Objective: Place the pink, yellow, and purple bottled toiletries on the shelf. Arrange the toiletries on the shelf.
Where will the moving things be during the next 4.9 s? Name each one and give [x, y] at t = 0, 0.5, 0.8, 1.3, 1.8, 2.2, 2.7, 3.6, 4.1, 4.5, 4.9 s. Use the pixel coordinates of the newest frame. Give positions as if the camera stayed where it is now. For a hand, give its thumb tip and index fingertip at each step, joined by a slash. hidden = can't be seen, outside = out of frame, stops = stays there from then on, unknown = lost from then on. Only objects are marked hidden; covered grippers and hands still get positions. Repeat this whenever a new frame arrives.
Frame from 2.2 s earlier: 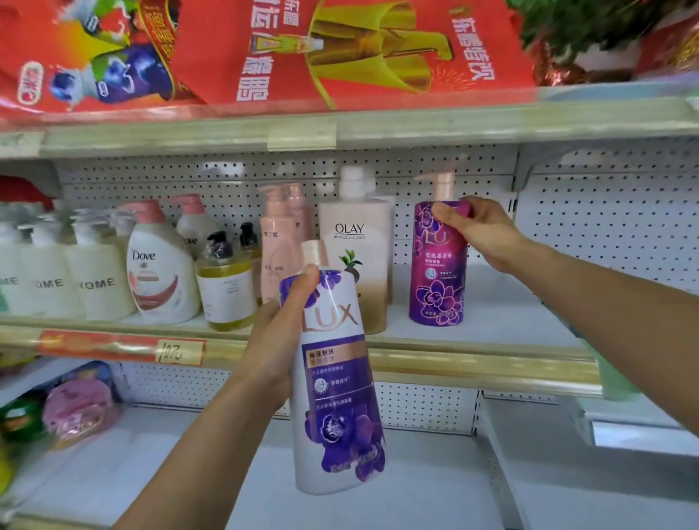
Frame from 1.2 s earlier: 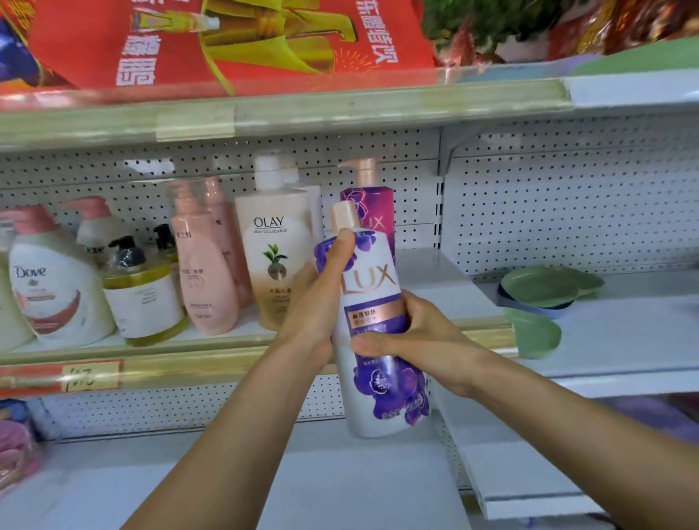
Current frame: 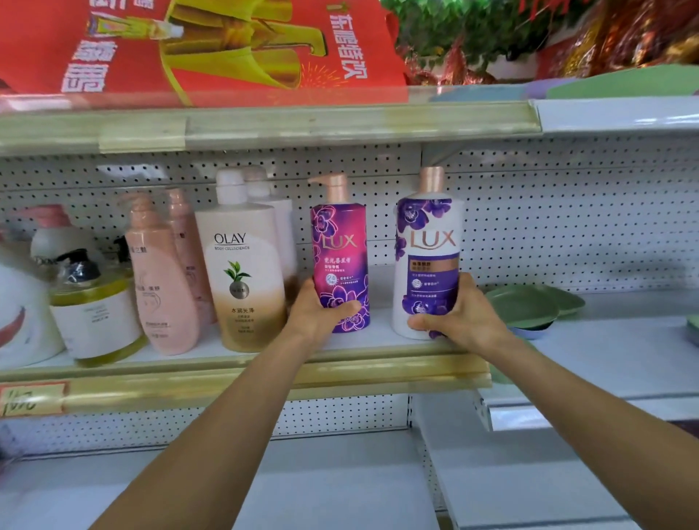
white and purple LUX bottle: [428, 262] [426, 259] [426, 259] [411, 263] [319, 249] stops
magenta LUX pump bottle: [341, 262] [350, 265] [356, 264] [354, 266] [351, 261] stops
Olay bottle with green leaf design: [241, 271] [241, 271] [241, 271] [241, 271] [241, 271] [243, 271] [258, 269] [252, 269] [244, 271] [293, 263] [328, 273]
Olay bottle with pink flower design: [284, 240] [284, 240] [284, 240] [284, 240] [284, 240] [284, 240] [284, 240] [230, 240] [225, 250] [255, 254] [266, 254]
left hand: [361, 309]/[332, 283] [367, 310]/[340, 284] [374, 308]/[345, 283] [360, 322]/[334, 283] [255, 323]/[200, 272] [263, 319]/[225, 281] [276, 314]/[237, 279] [224, 185]/[248, 207] [205, 207]/[230, 216] [273, 248]/[247, 237] unknown
right hand: [408, 323]/[436, 287] [411, 318]/[430, 278] [411, 319]/[429, 278] [414, 305]/[458, 263] [267, 319]/[300, 267] [268, 327]/[280, 286] [279, 327]/[288, 291] [241, 268]/[276, 236] [239, 293]/[261, 243] [283, 275]/[306, 225] [320, 282]/[339, 237]

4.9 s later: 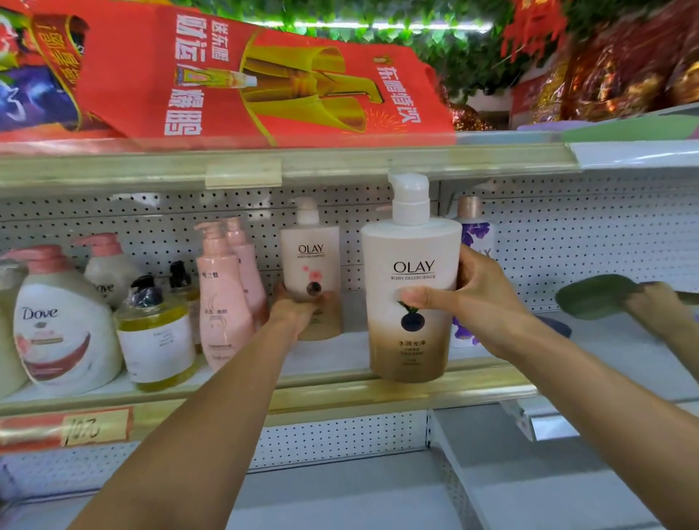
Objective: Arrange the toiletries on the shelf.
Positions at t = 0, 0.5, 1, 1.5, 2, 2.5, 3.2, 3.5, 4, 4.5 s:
Olay bottle with green leaf design: [411, 293] [423, 302] [406, 303] [338, 301] [333, 296] [334, 292] stops
Olay bottle with pink flower design: [317, 277] [327, 277] [330, 277] [298, 257] stops
pale pink pump bottle: [224, 306] [224, 306] [224, 306] [224, 306] [224, 306] [224, 306] [224, 306] [219, 307] [244, 301] [245, 305]
right hand: [404, 302]/[415, 261] [417, 307]/[427, 271] [403, 307]/[408, 268] [332, 309]/[344, 269] [337, 340]/[359, 294] [345, 336]/[365, 315] [277, 344]/[287, 315] [227, 352]/[249, 319] [265, 350]/[271, 322] [273, 329]/[288, 294]

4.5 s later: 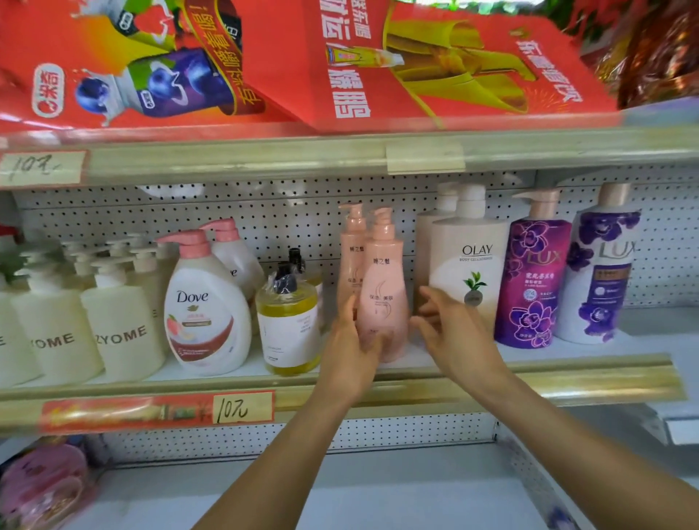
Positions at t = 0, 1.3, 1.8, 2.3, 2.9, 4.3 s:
pale pink pump bottle: [351, 262] [356, 272] [363, 270] [369, 270] [361, 277] [361, 277]
left hand: [388, 327]/[359, 287] [367, 220]/[369, 216] [372, 216]/[371, 216] [380, 217]/[384, 216] [366, 271]/[360, 269] [305, 348]/[253, 290]
right hand: [413, 318]/[420, 283] [392, 326]/[400, 296] [383, 328]/[410, 306] [384, 331]/[409, 307] [386, 340]/[405, 306] [289, 248]/[275, 246]

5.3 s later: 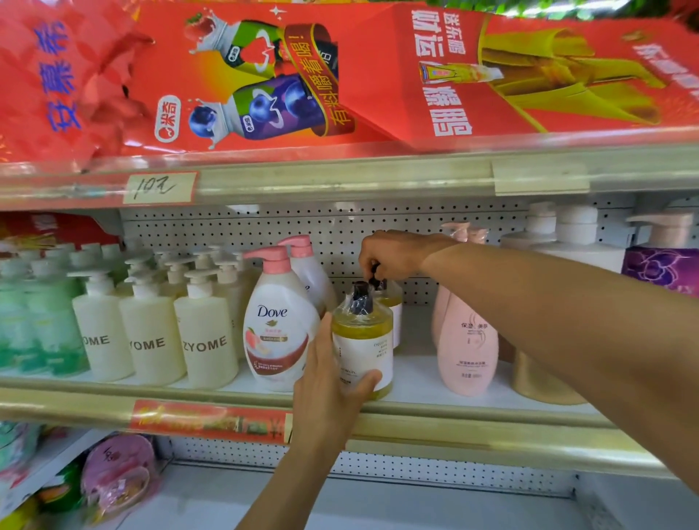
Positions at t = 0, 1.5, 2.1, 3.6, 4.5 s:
yellow bottle with black pump: [363, 350] [385, 344] stops
yellow bottle with black pump: [387, 308] [393, 296] [370, 310] stops
white Dove bottle with pink pump: [313, 281] [313, 281] [313, 281] [329, 285] [329, 279]
left hand: [378, 374]/[330, 309] [401, 377]/[346, 318] [294, 363]/[252, 316] [288, 364]/[256, 312] [266, 372]/[266, 328]
right hand: [379, 270]/[368, 278] [374, 269]/[370, 273] [280, 365]/[319, 327] [288, 240]/[294, 239] [276, 329]/[310, 296]

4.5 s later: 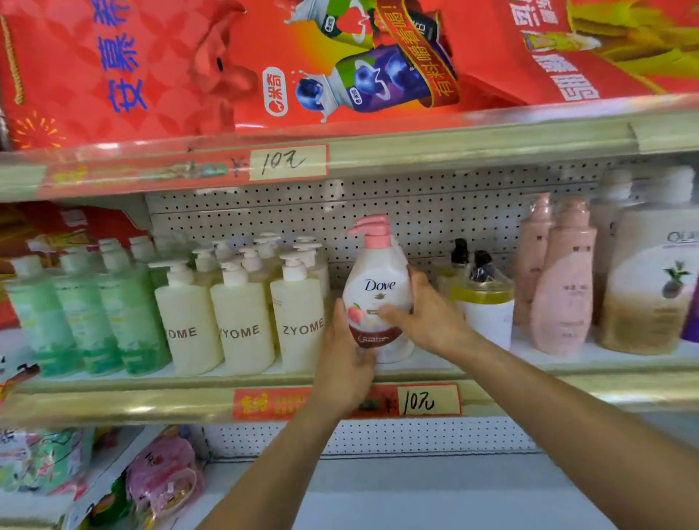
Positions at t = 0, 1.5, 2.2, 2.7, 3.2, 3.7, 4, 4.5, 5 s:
left hand: [366, 351]/[363, 308] [206, 345]/[181, 305] [210, 352]/[179, 308] [202, 341]/[184, 306] [139, 256]/[175, 257] [144, 219]/[212, 263] [157, 225]/[218, 265] [177, 218]/[218, 258] [175, 217]/[223, 260]
right hand: [378, 307]/[400, 273] [276, 352]/[306, 311] [274, 352]/[314, 319] [271, 342]/[303, 314] [307, 237]/[315, 270] [327, 222]/[303, 262] [321, 229]/[299, 267] [311, 206]/[317, 249] [316, 214]/[313, 249]

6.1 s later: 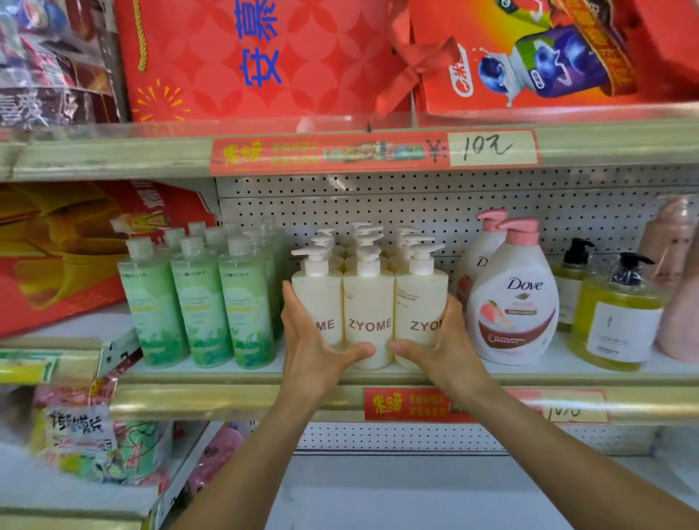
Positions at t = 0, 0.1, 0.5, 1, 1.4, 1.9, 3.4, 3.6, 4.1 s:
left hand: [378, 353]/[289, 277] [366, 352]/[293, 281] [340, 350]/[295, 285] [341, 353]/[294, 288] [334, 363]/[293, 300] [162, 314]/[103, 271] [100, 216]/[168, 239] [116, 225]/[184, 253] [121, 204]/[186, 246]
right hand: [391, 345]/[427, 292] [398, 346]/[426, 296] [403, 345]/[430, 299] [403, 349]/[428, 299] [391, 329]/[427, 295] [223, 352]/[262, 292] [243, 219]/[259, 249] [268, 231]/[242, 261] [264, 207]/[284, 247]

